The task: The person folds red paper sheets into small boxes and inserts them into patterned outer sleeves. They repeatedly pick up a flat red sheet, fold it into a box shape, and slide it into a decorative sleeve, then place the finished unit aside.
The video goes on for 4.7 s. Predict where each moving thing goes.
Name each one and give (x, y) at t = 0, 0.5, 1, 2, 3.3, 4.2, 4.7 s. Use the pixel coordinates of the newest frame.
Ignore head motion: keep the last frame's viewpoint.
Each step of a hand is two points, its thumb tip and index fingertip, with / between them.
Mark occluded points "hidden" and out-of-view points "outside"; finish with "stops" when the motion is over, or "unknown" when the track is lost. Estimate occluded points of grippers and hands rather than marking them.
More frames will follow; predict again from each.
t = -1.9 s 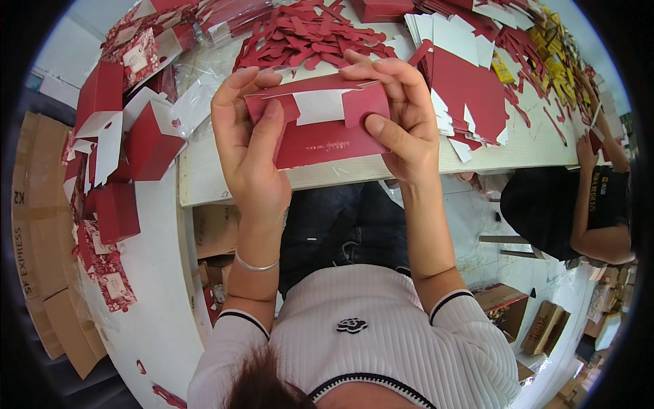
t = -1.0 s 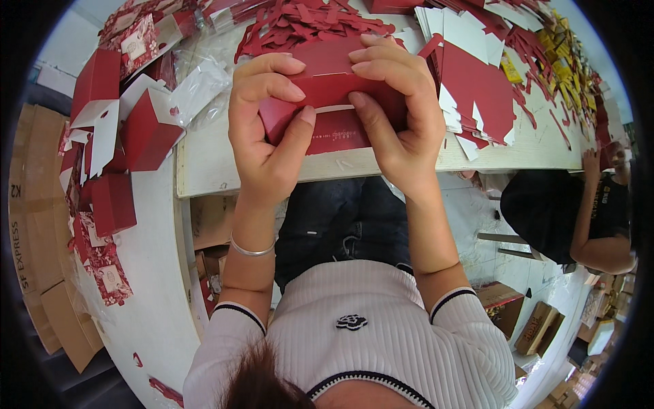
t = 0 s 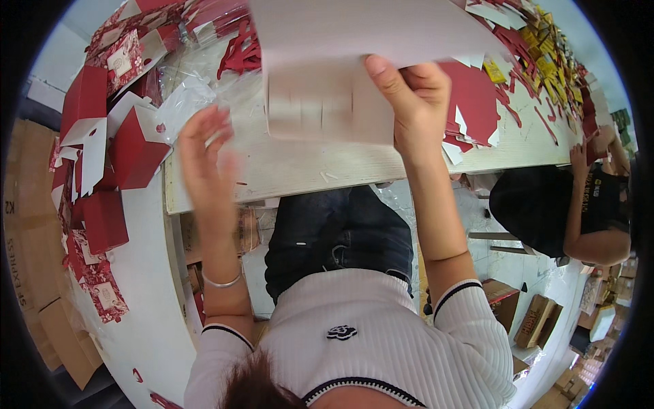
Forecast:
red floral gift box: (342, 72) (272, 148) (305, 126) (319, 117) stops
red paper handle strip: (377, 87) (377, 87) (375, 90) (362, 88) (329, 125) (352, 206) (342, 95)
left hand: (235, 159)/(215, 100) (259, 161)/(264, 143) (272, 124)/(300, 137) (328, 114)/(331, 101) (330, 135)/(328, 118) (342, 205)/(344, 199) (317, 150)/(351, 164)
right hand: (359, 76)/(345, 64) (309, 164)/(280, 148) (386, 87)/(371, 73) (400, 73)/(398, 70) (344, 147)/(328, 123) (348, 212)/(334, 169) (350, 96)/(344, 87)

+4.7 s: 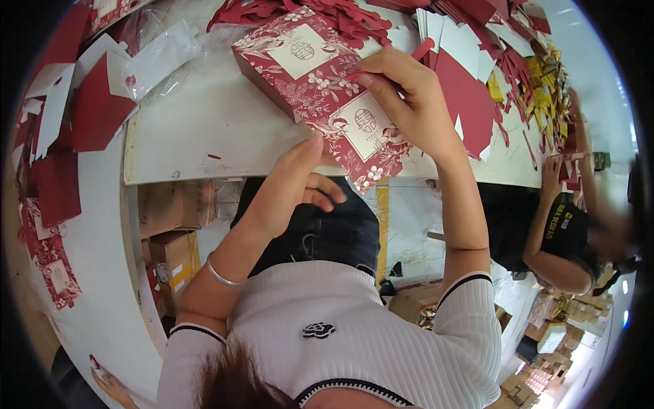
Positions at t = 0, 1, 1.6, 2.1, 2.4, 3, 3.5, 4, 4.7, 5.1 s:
red floral gift box: (319, 94) (286, 143) (286, 141) (292, 130) (301, 130) (300, 133) (304, 139) (485, 75) (550, 110) (550, 110)
red paper handle strip: (358, 77) (305, 124) (308, 110) (323, 89) (324, 95) (318, 87) (316, 80) (387, 29) hidden hidden
left hand: (315, 131)/(344, 153) (257, 154)/(288, 129) (276, 128)/(292, 123) (285, 124)/(303, 117) (283, 126)/(305, 124) (280, 121)/(308, 115) (284, 113)/(278, 94) outside/(340, 5) (317, 128)/(321, 117) (375, 157)/(383, 136)
right hand: (365, 80)/(362, 68) (326, 132)/(317, 121) (306, 111)/(306, 108) (303, 106)/(302, 97) (306, 104)/(304, 99) (311, 106)/(295, 93) (314, 43)/(292, 39) (416, 151)/(451, 43) (484, 77)/(487, 71) (458, 51)/(469, 68)

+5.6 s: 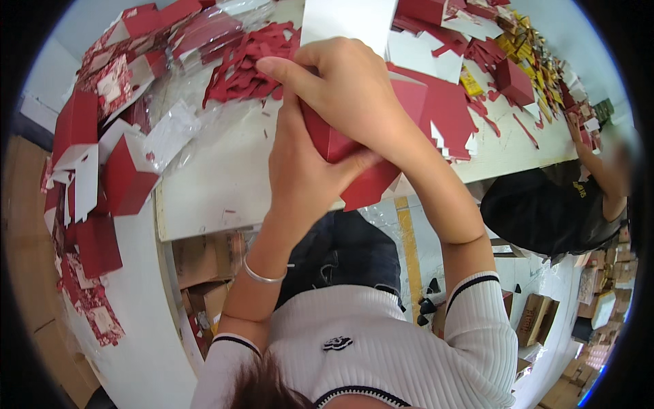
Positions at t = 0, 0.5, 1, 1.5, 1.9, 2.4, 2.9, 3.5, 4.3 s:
red floral gift box: (368, 128) (282, 160) (266, 109) (335, 114) (286, 149) (274, 180) (350, 142) (359, 147) (339, 156)
left hand: (378, 150)/(297, 73) (249, 124)/(274, 116) (239, 113)/(169, 56) (243, 127)/(260, 54) (266, 149)/(263, 76) (216, 196)/(224, 90) (326, 158)/(322, 93) (366, 207)/(354, 137) (261, 151)/(286, 82)
right hand: (266, 71)/(309, 89) (354, 165)/(311, 144) (310, 154)/(350, 22) (378, 98)/(394, 38) (340, 123)/(360, 51) (421, 187)/(372, 75) (455, 187)/(416, 144) (352, 214)/(349, 195) (389, 103)/(384, 48)

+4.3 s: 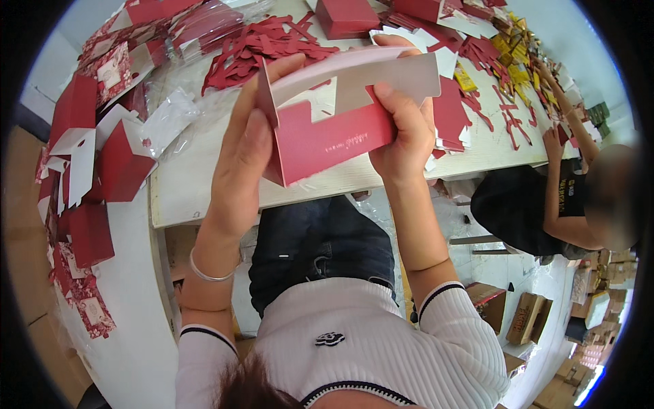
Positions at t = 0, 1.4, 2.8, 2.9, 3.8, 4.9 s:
red floral gift box: (342, 118) (291, 108) (283, 83) (281, 93) (268, 119) (254, 124)
left hand: (267, 117)/(290, 63) (251, 96)/(249, 84) (227, 71)/(232, 47) (216, 75)/(214, 58) (175, 95)/(243, 93) (243, 150)/(245, 171)
right hand: (386, 85)/(382, 38) (331, 94)/(312, 60) (334, 83)/(320, 72) (324, 104)/(307, 102) (300, 132)/(286, 114) (325, 92)/(327, 83)

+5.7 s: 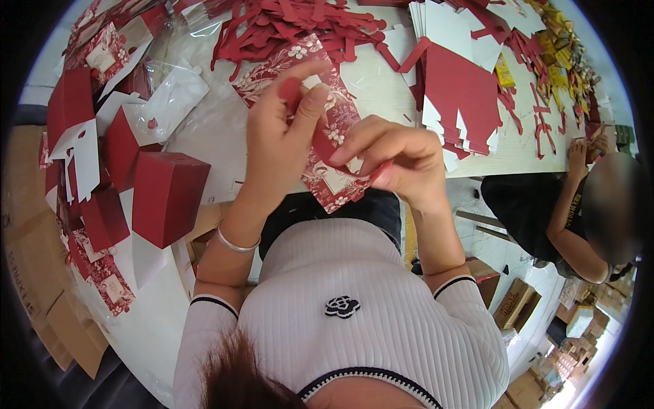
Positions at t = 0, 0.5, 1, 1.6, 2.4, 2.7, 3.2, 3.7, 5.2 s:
red floral gift box: (307, 118) (307, 118) (307, 118) (307, 118) (319, 110) (322, 124) (325, 128) (314, 123) (340, 109)
red paper handle strip: (323, 141) (343, 143) (349, 141) (361, 170) (336, 133) (336, 125) (338, 118) (330, 116) (307, 42)
left hand: (328, 88)/(334, 76) (337, 131)/(346, 116) (343, 144)/(347, 116) (343, 171)/(352, 161) (327, 151)/(328, 134) (313, 159)/(316, 140) (307, 153)/(315, 125) (308, 135)/(312, 129) (297, 82)/(297, 58)
right hand: (370, 175)/(360, 166) (349, 139)/(346, 140) (350, 141)/(361, 135) (353, 170)/(354, 141) (345, 146)/(339, 133) (348, 136)/(345, 121) (353, 124)/(343, 113) (347, 125)/(336, 117) (365, 61)/(352, 17)

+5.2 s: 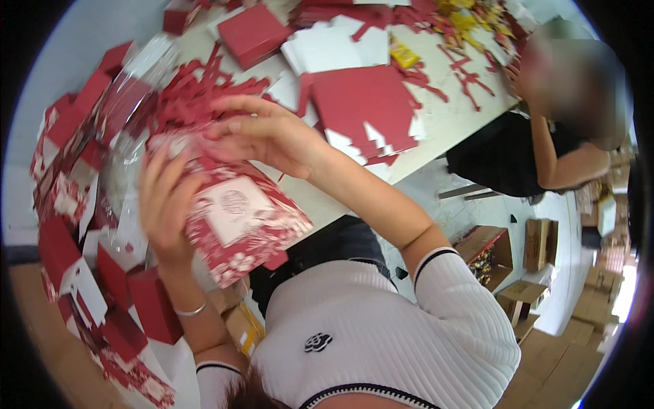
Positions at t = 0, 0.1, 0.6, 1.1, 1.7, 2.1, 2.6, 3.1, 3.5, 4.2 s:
red floral gift box: (233, 204) (187, 171) (432, 20) stops
red paper handle strip: (199, 148) (141, 124) hidden hidden hidden hidden hidden hidden hidden hidden
red floral gift box: (360, 102) (360, 102) (360, 102) (358, 99) (300, 153) (226, 175) (267, 155) (225, 167) (247, 192) (259, 182)
left hand: (200, 193)/(192, 172) (153, 187)/(145, 167) (211, 175)/(208, 151) (291, 199)/(288, 172) (326, 156)/(243, 97) (203, 178)/(215, 150) (125, 218)/(177, 127) (204, 177)/(146, 122) (221, 195)/(186, 121) (231, 188)/(217, 169)
right hand: (249, 140)/(225, 104) (277, 172)/(252, 68) (440, 20)/(423, 21) (353, 55)/(369, 61) (220, 44)/(270, 64) (295, 153)/(256, 147) (320, 177)/(296, 76) (292, 148)/(282, 56) (311, 190)/(288, 100) (298, 154)/(278, 124)

